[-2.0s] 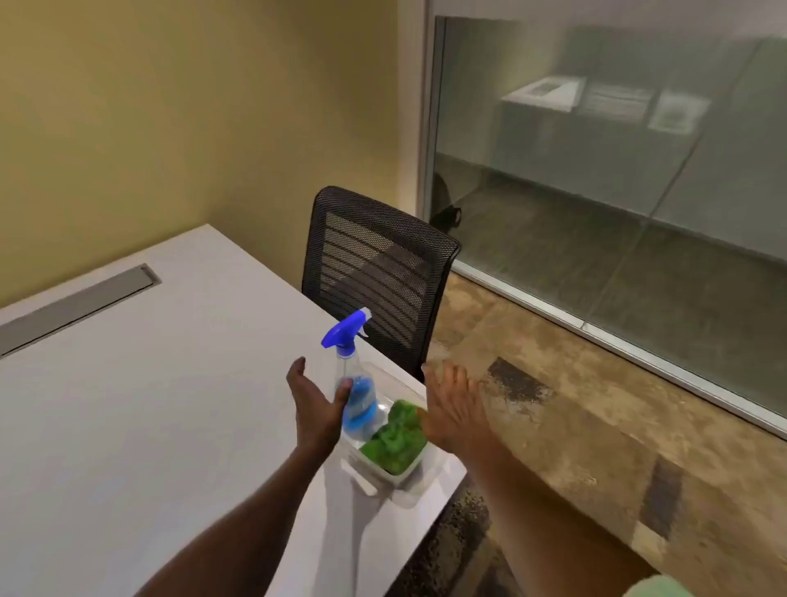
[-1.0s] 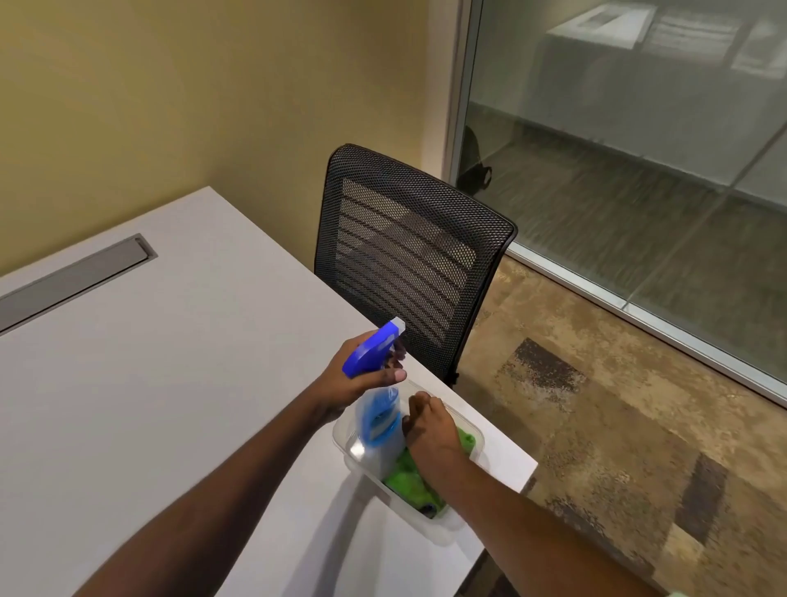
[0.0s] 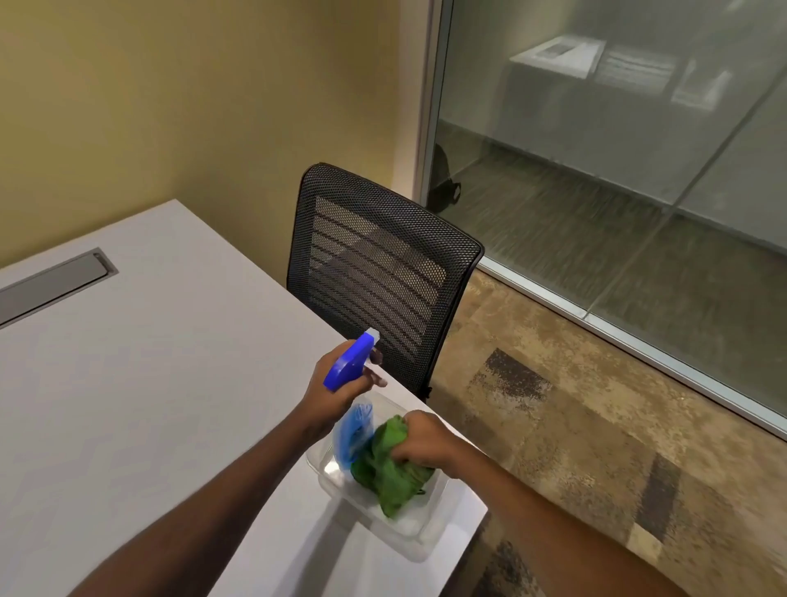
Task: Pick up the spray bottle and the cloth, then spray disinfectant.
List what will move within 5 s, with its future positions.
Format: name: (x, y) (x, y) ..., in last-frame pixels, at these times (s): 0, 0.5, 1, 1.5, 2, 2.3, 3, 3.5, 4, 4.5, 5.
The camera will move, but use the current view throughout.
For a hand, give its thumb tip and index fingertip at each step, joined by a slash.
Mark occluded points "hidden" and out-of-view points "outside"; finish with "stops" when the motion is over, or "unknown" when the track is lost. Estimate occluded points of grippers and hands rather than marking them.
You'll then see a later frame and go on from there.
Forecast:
spray bottle with blue nozzle: (353, 409) (337, 407) (340, 459) (335, 454) (339, 447) (337, 446) (365, 413) (358, 413) (356, 416) stops
green cloth: (391, 465) (444, 373) (460, 356) (453, 350) (449, 348) (447, 348) (451, 354) (460, 364) (467, 366) (468, 350) (509, 335)
left hand: (373, 374)/(377, 355) (378, 368)/(378, 348) (406, 409)/(402, 400) (403, 400)/(402, 391) (409, 400)/(404, 389) (404, 395)/(399, 385) (383, 389)/(391, 364) (368, 392)/(367, 363) (374, 392)/(366, 360) (365, 430)/(345, 338) (405, 391)/(382, 267)
right hand: (390, 456)/(400, 443) (453, 378)/(453, 356) (460, 365)/(462, 335) (453, 358)/(457, 327) (450, 357)/(450, 324) (448, 356)/(450, 324) (455, 361)/(461, 331) (466, 372)/(476, 352) (469, 375)/(479, 357) (471, 361)/(477, 336) (505, 347)/(517, 323)

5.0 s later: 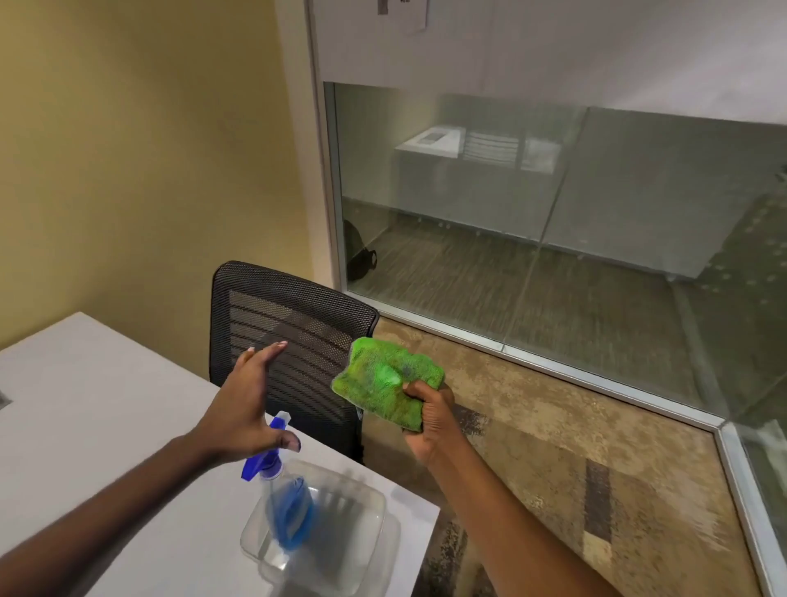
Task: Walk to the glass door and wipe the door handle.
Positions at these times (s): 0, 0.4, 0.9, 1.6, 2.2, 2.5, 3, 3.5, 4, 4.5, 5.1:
green cloth: (386, 382) (497, 378) outside hidden hidden hidden hidden hidden hidden hidden hidden
left hand: (310, 446)/(285, 346) (442, 431)/(409, 335) outside/(764, 424) unknown
right hand: (397, 392)/(402, 371) (508, 394)/(513, 365) outside unknown

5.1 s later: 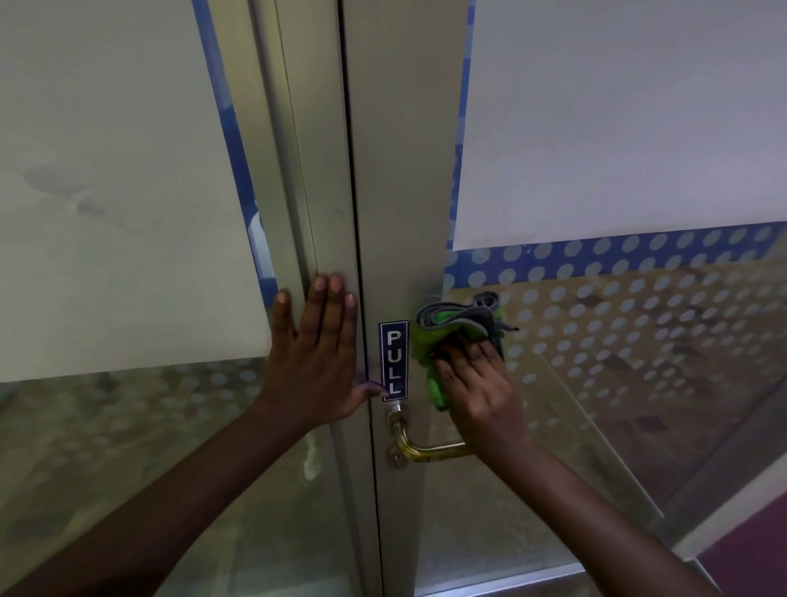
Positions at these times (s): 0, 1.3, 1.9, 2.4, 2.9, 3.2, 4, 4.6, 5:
green cloth: (456, 335) (471, 369) (427, 355) (462, 383) (424, 398) (413, 415) (421, 425) (448, 433) (402, 432)
left hand: (391, 372)/(343, 281) (395, 383)/(342, 281) (391, 391)/(345, 280) (391, 406)/(352, 290) (387, 439)/(356, 345) (375, 445)/(356, 347) (376, 452)/(351, 344) (376, 449)/(350, 344) (378, 439)/(352, 346)
right hand: (454, 364)/(443, 349) (460, 415)/(460, 375) (410, 401)/(412, 360) (457, 412)/(442, 376) (415, 434)/(408, 412) (392, 459)/(394, 435) (409, 453)/(404, 457) (426, 472)/(439, 454) (405, 472)/(399, 467)

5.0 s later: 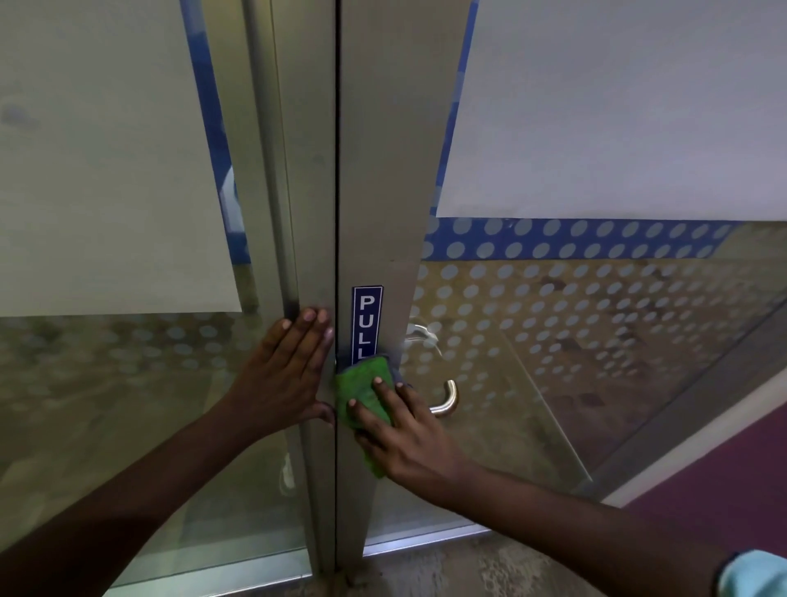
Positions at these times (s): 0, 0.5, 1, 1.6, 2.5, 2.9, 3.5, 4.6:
green cloth: (368, 396) (413, 404) (460, 391) (484, 416) (447, 437) (384, 448) (377, 435) (379, 381)
left hand: (343, 402)/(323, 308) (346, 397)/(323, 310) (347, 393)/(323, 309) (351, 391)/(324, 310) (354, 389)/(326, 310) (348, 398)/(331, 312) stops
right hand: (367, 434)/(362, 429) (432, 428)/(418, 418) (485, 409)/(468, 398) (487, 414)/(482, 409) (425, 449)/(434, 410) (393, 458)/(400, 440) (393, 442)/(378, 407) (377, 420)/(377, 395)

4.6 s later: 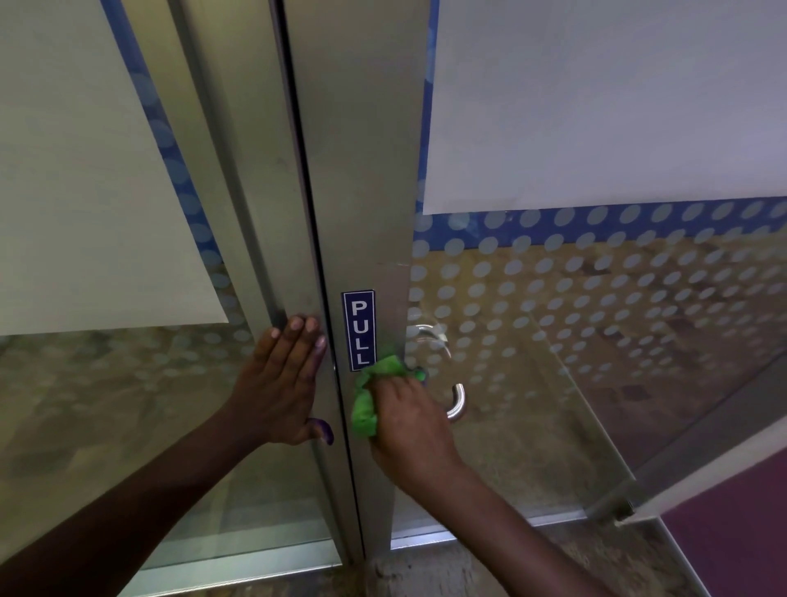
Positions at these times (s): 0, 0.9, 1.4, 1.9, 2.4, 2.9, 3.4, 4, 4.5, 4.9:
green cloth: (379, 388) (423, 411) (383, 401) (376, 396) (385, 421) (431, 417) (452, 406) (514, 397) (430, 401) (465, 398)
right hand: (377, 428)/(376, 402) (447, 413)/(425, 392) (390, 428)/(392, 395) (349, 434)/(352, 433) (394, 443)/(375, 433) (456, 445)/(430, 425) (465, 428)/(458, 416) (536, 449)/(514, 409) (428, 418)/(419, 406) (473, 438)/(461, 416)

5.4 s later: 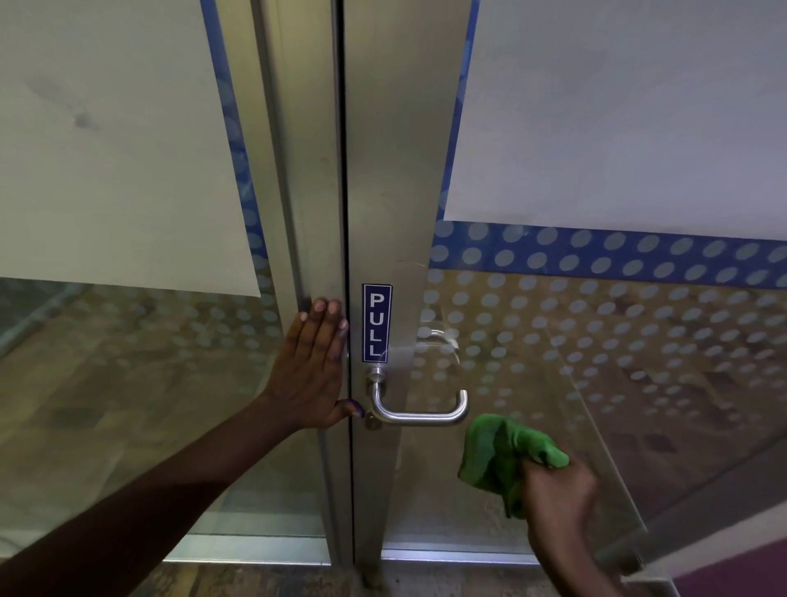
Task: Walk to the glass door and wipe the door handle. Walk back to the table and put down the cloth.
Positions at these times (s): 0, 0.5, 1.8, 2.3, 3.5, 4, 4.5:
green cloth: (504, 458) (463, 471) (159, 449) outside hidden hidden hidden
left hand: (371, 395)/(342, 306) (376, 400)/(354, 313) (31, 464)/outside unknown
right hand: (523, 456)/(517, 456) (480, 475)/(478, 463) (186, 449)/(177, 434) outside unknown

